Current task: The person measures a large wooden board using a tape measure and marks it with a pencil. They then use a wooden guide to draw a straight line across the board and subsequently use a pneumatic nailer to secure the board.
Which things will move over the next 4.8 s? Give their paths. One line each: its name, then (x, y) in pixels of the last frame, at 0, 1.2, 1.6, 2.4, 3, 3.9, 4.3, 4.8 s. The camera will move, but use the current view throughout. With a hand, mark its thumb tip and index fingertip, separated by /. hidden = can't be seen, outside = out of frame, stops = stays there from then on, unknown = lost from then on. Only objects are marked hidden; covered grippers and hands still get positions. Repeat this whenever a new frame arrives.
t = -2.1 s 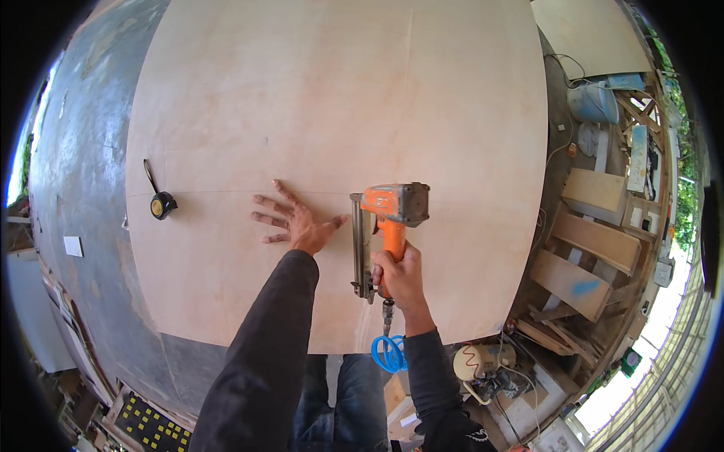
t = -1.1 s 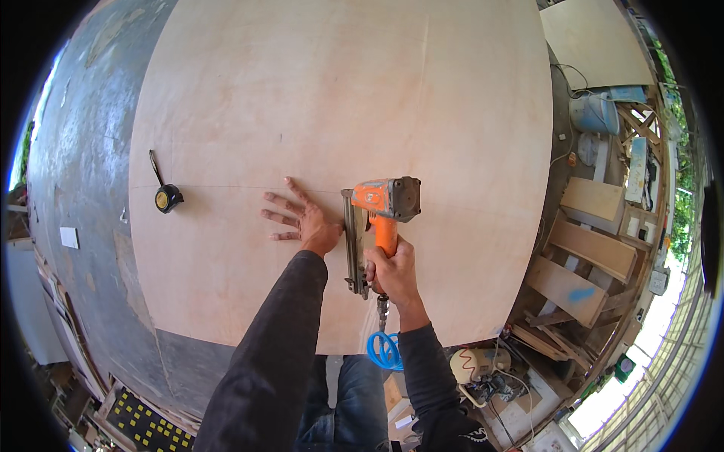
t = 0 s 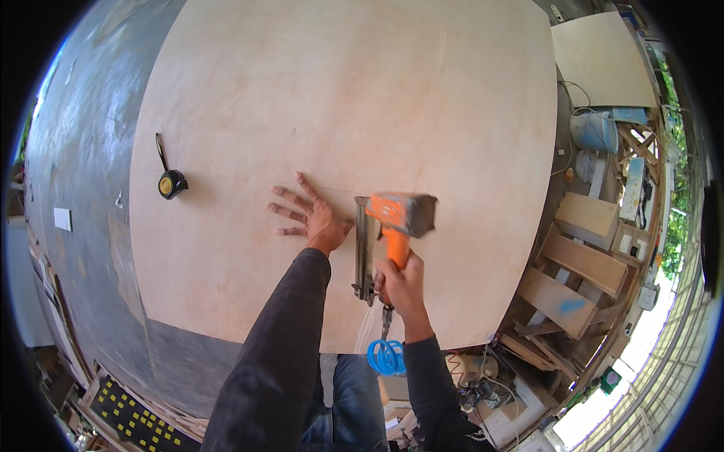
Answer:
orange pneumatic nailer with blue coiled hose: (394, 232) (307, 308) (329, 238) (326, 217) (327, 215) (326, 214) (304, 213) (271, 206)
black and yellow tape measure: (171, 184) (218, 268) (225, 303) stops
left hand: (351, 223)/(293, 175) (239, 278)/(233, 248) (204, 198)/(151, 182) (213, 205)/(151, 183) unknown
right hand: (380, 260)/(380, 244) (286, 324)/(291, 306) (308, 255)/(312, 247) (306, 238)/(314, 236) (307, 238)/(314, 236) (306, 238)/(313, 231) (282, 240)/(289, 227) (251, 232)/(259, 220)

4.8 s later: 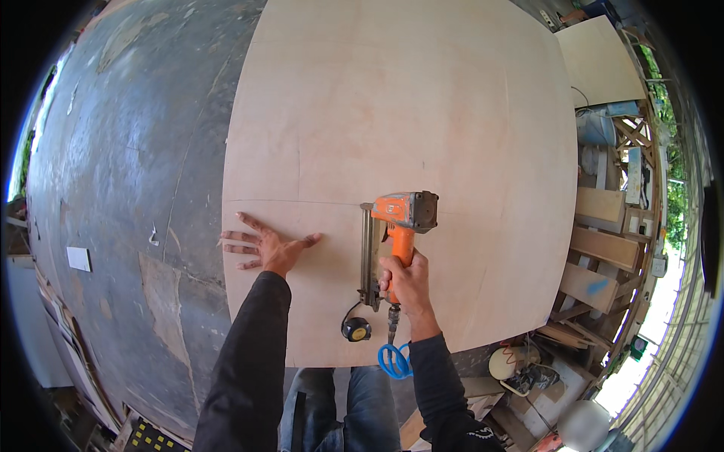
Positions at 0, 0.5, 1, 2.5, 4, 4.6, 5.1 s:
orange pneumatic nailer with blue coiled hose: (399, 232) (400, 233) (394, 229) (347, 224) (335, 223) stops
left hand: (319, 237)/(235, 217) (319, 236)/(236, 218) (322, 237)/(237, 218) (317, 240)/(242, 217) (277, 250)/(260, 241) (282, 249)/(265, 241) (287, 250)/(270, 241)
right hand: (384, 257)/(386, 245) (383, 258)/(386, 245) (379, 257)/(381, 246) (332, 253)/(335, 240) (320, 256)/(323, 246) stops

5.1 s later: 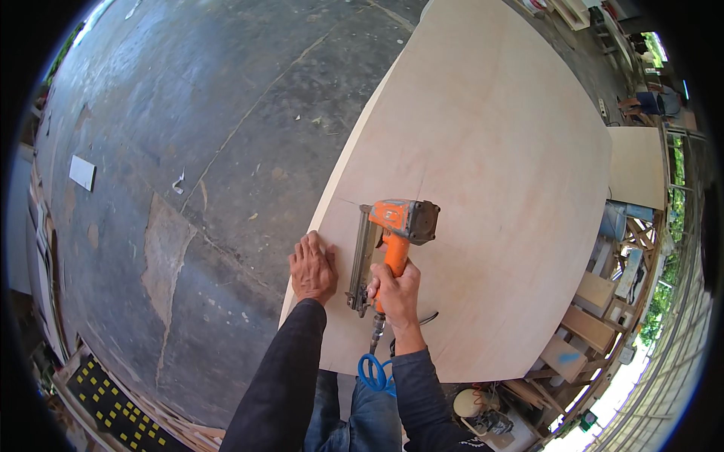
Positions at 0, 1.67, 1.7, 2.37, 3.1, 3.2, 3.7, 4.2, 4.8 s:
orange pneumatic nailer with blue coiled hose: (397, 241) (397, 238) (397, 238) (418, 371) (435, 444) (451, 444) (476, 416) (488, 419) (581, 323)
left hand: (330, 247)/(315, 233) (343, 253)/(326, 239) (343, 253)/(326, 240) (315, 235)/(297, 221) (258, 312)/(258, 315) (264, 324)/(264, 328) (341, 280)/(331, 270) (514, 264)/(510, 213) (513, 273)/(511, 222)
right hand: (375, 264)/(378, 253) (378, 266)/(379, 250) (378, 266)/(379, 250) (408, 393)/(416, 384) outside/(433, 447) outside/(445, 451) (469, 424)/(471, 422) (478, 426)/(484, 420) (578, 330)/(573, 323)

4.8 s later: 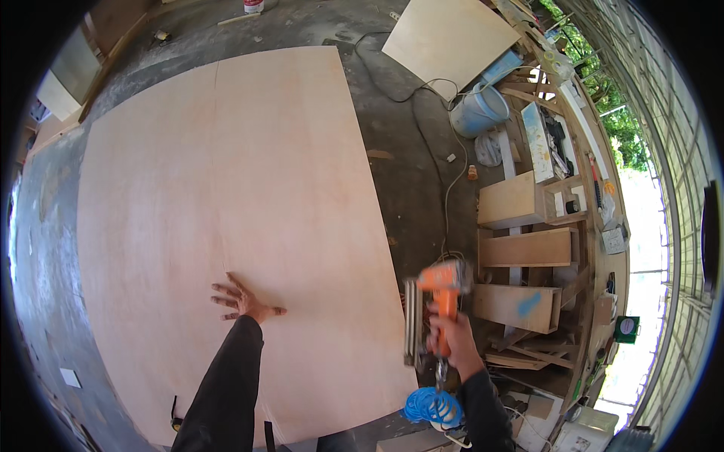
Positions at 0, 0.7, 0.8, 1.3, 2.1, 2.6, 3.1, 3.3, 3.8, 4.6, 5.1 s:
orange pneumatic nailer with blue coiled hose: (441, 299) (397, 175) (397, 175) (399, 176) (389, 175) (362, 179) (360, 180) (360, 180) (355, 180) (317, 186) (312, 188)
right hand: (433, 319)/(430, 307) (390, 182)/(391, 186) (390, 182)/(391, 186) (390, 184)/(392, 189) (381, 187)/(382, 190) (353, 195)/(353, 195) (352, 195)/(353, 195) (353, 195)/(354, 195) (347, 198)/(347, 196) (310, 206)/(312, 208) (305, 207)/(307, 210)

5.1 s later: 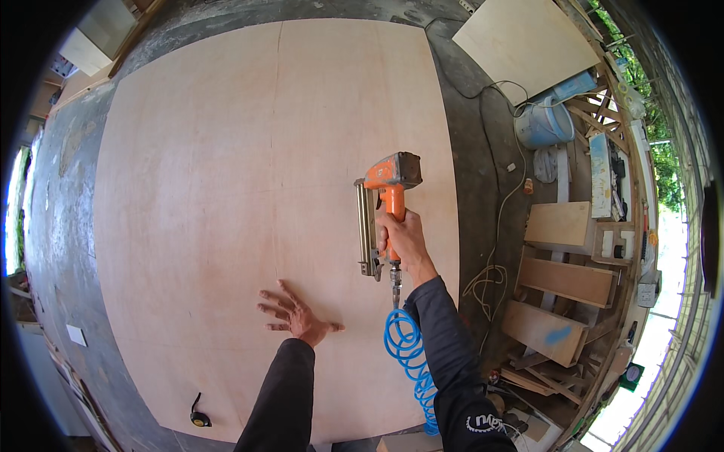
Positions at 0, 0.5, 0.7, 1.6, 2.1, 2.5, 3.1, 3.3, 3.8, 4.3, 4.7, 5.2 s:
orange pneumatic nailer with blue coiled hose: (390, 194) (378, 194) (377, 194) (380, 379) (327, 346) (315, 258) (322, 212) (323, 207) (316, 202) stops
right hand: (379, 216)/(380, 219) (367, 219)/(370, 219) (367, 219)/(369, 219) (367, 394)/(366, 380) (316, 363)/(317, 345) (303, 276)/(309, 262) (312, 230)/(317, 227) (311, 225)/(317, 223) (306, 223)/(311, 221) stops

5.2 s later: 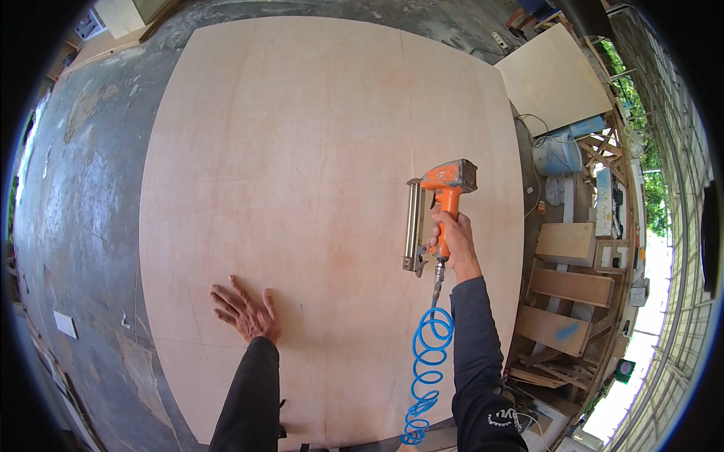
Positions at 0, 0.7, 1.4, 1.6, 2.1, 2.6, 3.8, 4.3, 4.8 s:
orange pneumatic nailer with blue coiled hose: (445, 197) (441, 196) (401, 193) (394, 192) (391, 191) (388, 190) (306, 187) (306, 184) (298, 182)
right hand: (435, 214)/(434, 213) (431, 214)/(429, 212) (389, 215)/(389, 213) (381, 215)/(380, 209) (378, 215)/(378, 207) (376, 214)/(375, 207) (296, 215)/(298, 213) (295, 213)/(296, 209) (288, 211)/(290, 206)

